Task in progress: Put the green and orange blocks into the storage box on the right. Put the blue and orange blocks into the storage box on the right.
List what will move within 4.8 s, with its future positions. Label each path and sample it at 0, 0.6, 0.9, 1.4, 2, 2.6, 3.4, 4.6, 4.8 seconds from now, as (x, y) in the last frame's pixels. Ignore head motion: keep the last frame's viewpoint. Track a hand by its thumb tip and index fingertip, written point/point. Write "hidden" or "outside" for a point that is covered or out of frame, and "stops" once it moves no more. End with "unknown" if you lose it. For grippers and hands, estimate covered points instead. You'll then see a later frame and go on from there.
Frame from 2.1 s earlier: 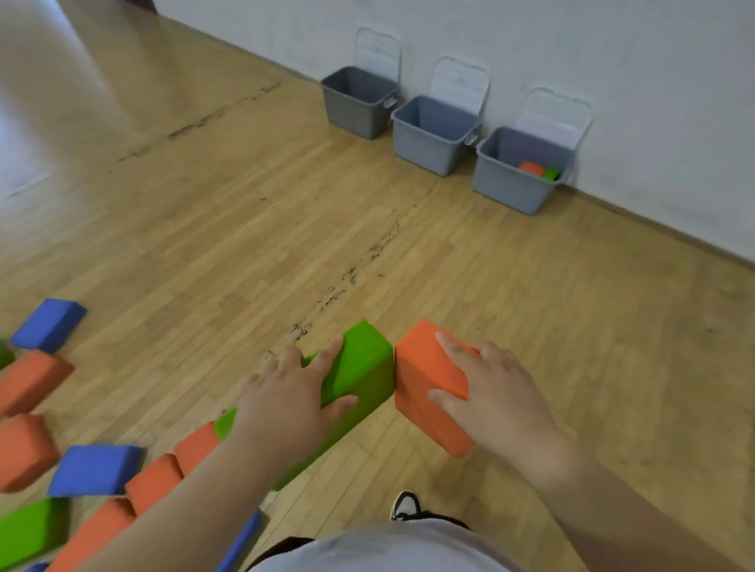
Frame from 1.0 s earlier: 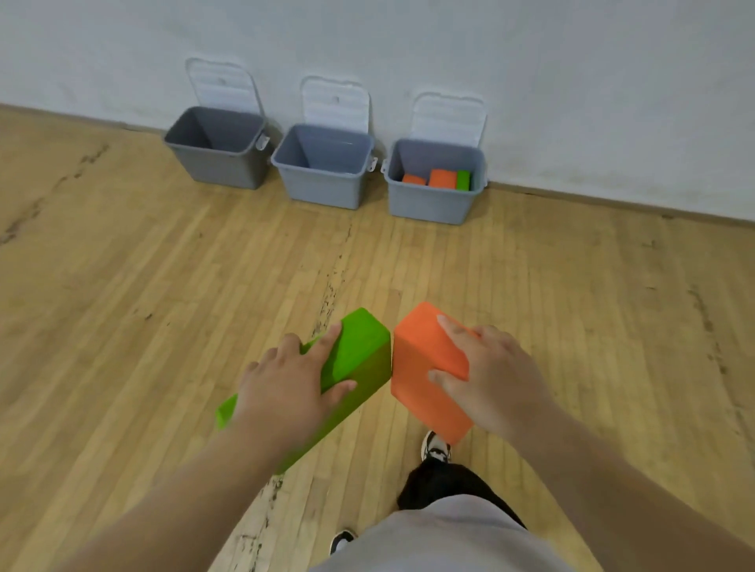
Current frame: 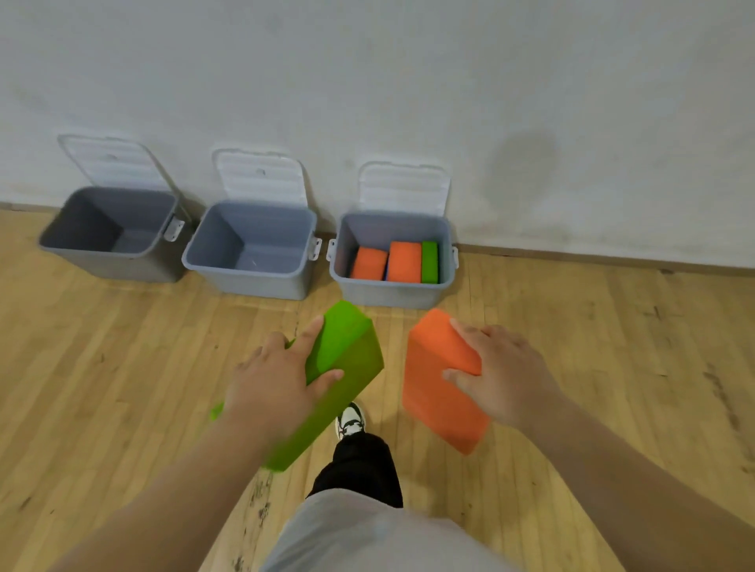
green foam block: (321, 377) (310, 206) (317, 188) (325, 220) (367, 235) (430, 242) (433, 247) stops
orange foam block: (442, 380) (416, 281) (405, 259) (384, 281) (372, 282) stops
left hand: (341, 363)/(316, 305) (322, 186)/(308, 159) (324, 167)/(307, 149) (326, 204)/(312, 195) (354, 212)/(347, 210) (367, 239)/(362, 230) (340, 177)/(333, 162) (311, 198)/(269, 205) (323, 264)/(280, 288)
right hand: (444, 365)/(458, 311) (404, 198)/(419, 176) (391, 174)/(400, 161) (369, 217)/(372, 211) (375, 229)/(381, 225) (422, 239)/(439, 223) (365, 183)/(380, 170) (333, 172)/(311, 162) (325, 220)/(289, 215)

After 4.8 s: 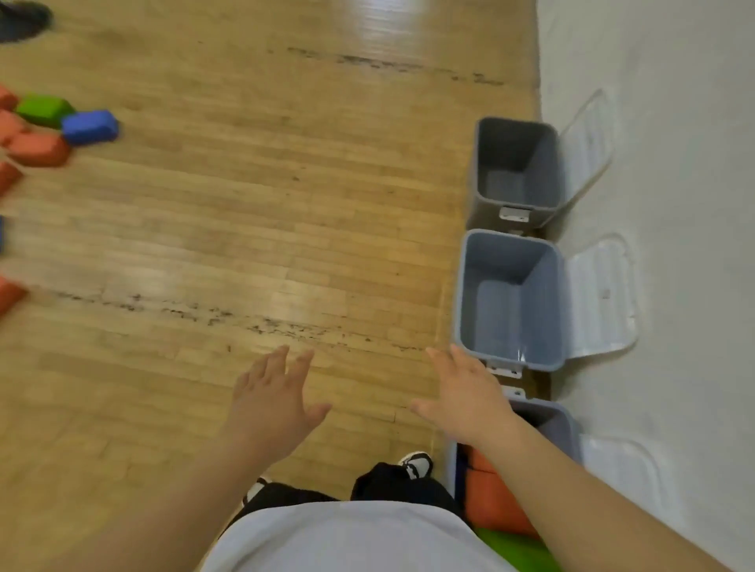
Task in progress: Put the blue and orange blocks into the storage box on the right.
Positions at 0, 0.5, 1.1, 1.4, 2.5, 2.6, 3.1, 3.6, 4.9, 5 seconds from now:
left hand: (332, 395)/(308, 340) outside outside outside outside outside outside outside outside outside
right hand: (406, 397)/(431, 344) (74, 478)/(94, 400) outside outside outside outside outside outside outside outside

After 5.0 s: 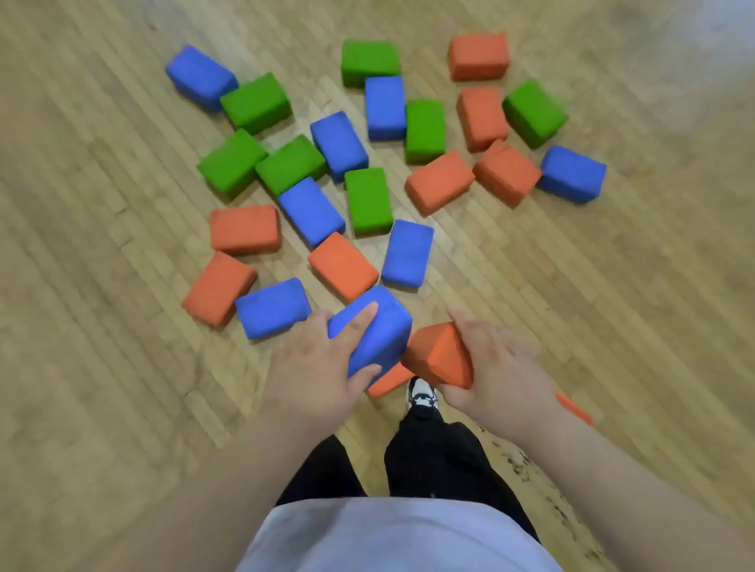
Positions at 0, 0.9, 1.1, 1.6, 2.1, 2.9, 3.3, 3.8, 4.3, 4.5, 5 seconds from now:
blue foam block: (373, 333) outside outside outside outside outside outside outside outside outside outside
orange foam block: (454, 363) outside outside outside outside outside outside outside outside outside outside
left hand: (377, 363)/(365, 304) outside outside outside outside unknown
right hand: (441, 390)/(451, 308) outside outside outside outside unknown

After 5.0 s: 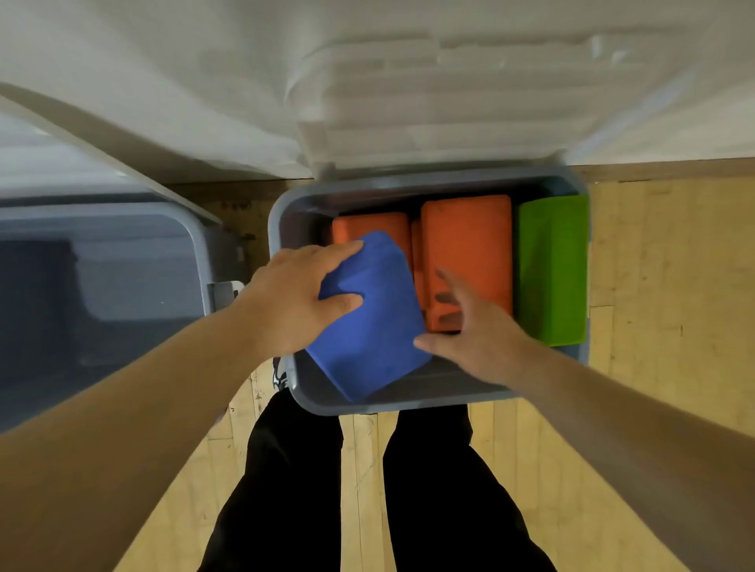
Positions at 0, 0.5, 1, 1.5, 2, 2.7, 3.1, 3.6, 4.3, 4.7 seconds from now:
blue foam block: (368, 316) (373, 277) (368, 301) (368, 301) (368, 301) (368, 301) (368, 301) hidden hidden hidden
left hand: (361, 295)/(355, 235) (367, 269)/(355, 216) (265, 401)/(219, 289) unknown
right hand: (411, 343)/(435, 264) (401, 296)/(421, 256) (385, 382)/(426, 286) unknown

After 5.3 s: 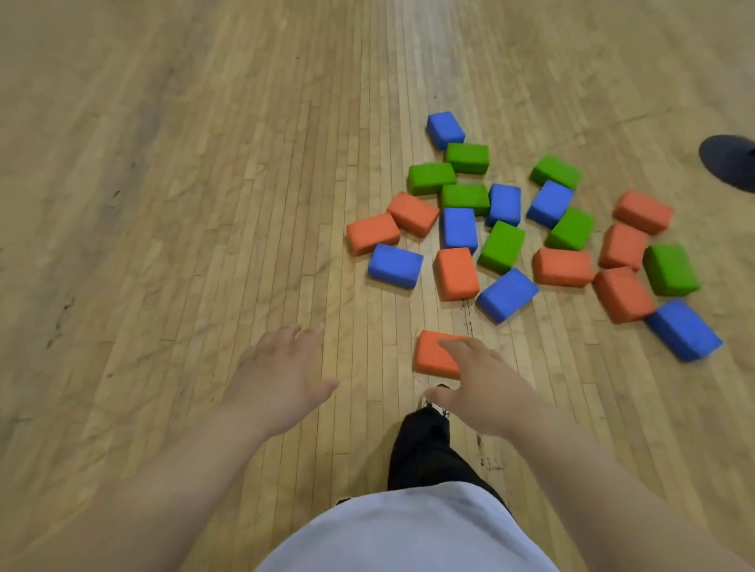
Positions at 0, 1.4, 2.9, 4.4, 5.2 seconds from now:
blue foam block: (395, 265) (395, 265) (427, 213) (418, 489) outside
orange foam block: (457, 274) (457, 274) (474, 231) (281, 571) outside
left hand: (339, 372)/(318, 313) (407, 196)/(409, 179) (445, 210)/(443, 190) (370, 505)/outside outside
right hand: (427, 387)/(440, 334) (439, 215)/(450, 202) (467, 218)/(480, 200) (330, 568)/outside outside

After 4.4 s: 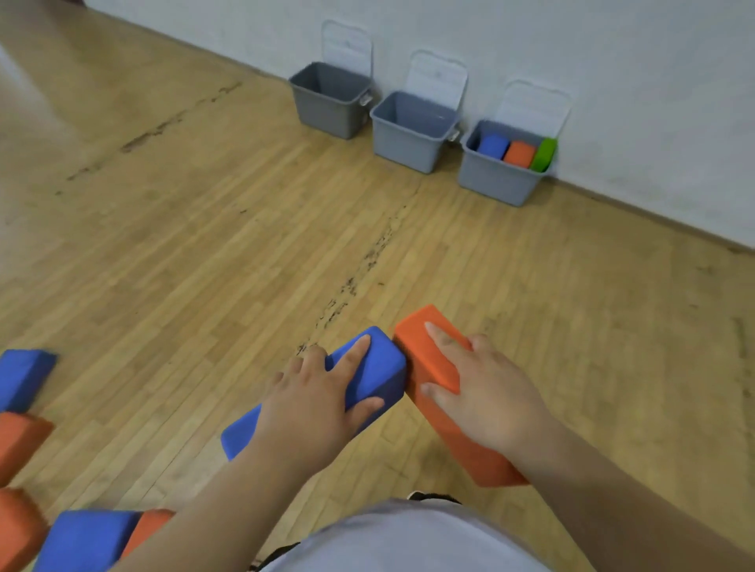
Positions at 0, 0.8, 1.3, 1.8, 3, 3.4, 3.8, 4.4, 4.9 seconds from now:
blue foam block: (342, 387) (455, 193) (473, 118) (527, 63) (525, 26) (504, 89) (496, 120) (500, 137) (508, 104)
orange foam block: (454, 395) (540, 233) (543, 149) (590, 86) (556, 61) (532, 119) stops
left hand: (379, 395)/(362, 327) (482, 188)/(483, 156) (494, 113)/(497, 92) (542, 56)/(536, 38) (532, 20)/(524, 18) (507, 83)/(499, 83) (497, 113)/(491, 111) (494, 137)/(492, 125) (493, 104)/(492, 98)
right hand: (422, 379)/(435, 314) (534, 210)/(562, 185) (543, 136)/(572, 116) (585, 74)/(603, 56) (560, 53)/(575, 45) (537, 111)/(547, 109) (515, 134)/(525, 129) (505, 139)/(512, 135) (510, 105)/(520, 104)

